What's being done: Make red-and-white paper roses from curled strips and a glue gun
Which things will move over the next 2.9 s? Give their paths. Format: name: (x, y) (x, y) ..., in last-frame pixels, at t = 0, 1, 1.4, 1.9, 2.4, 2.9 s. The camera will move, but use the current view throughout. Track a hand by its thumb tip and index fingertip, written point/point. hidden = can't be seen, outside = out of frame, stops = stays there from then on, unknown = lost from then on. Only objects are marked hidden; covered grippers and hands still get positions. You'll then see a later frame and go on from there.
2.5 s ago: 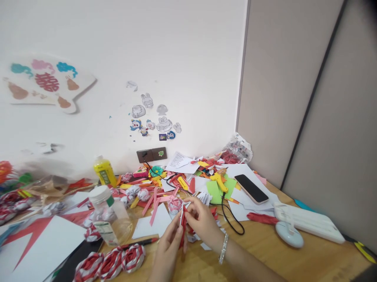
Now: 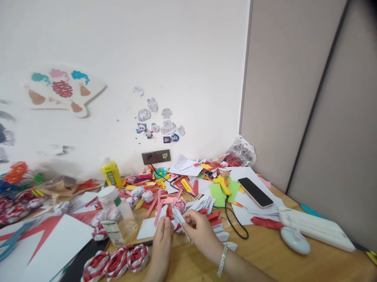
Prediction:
bundle of red and white folded paper strips: (168, 216) (180, 226) (182, 228) (183, 225) stops
left hand: (171, 218)/(171, 227) (180, 225)/(185, 220) (182, 227)/(189, 220) (183, 227)/(190, 220) (185, 227)/(189, 222) (187, 227)/(190, 225)
right hand: (184, 224)/(180, 225) (184, 222)/(182, 224) (183, 221)/(179, 213) (182, 221)/(181, 213) (181, 219)/(187, 218) (186, 208)/(187, 216)

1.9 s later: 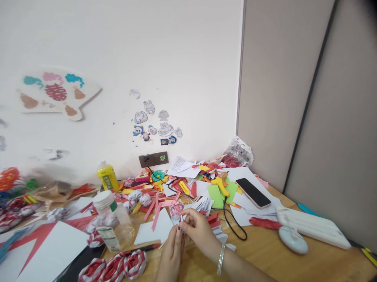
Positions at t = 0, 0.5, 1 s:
right hand: (180, 224)/(179, 216) (179, 222)/(185, 221) (183, 211)/(185, 219)

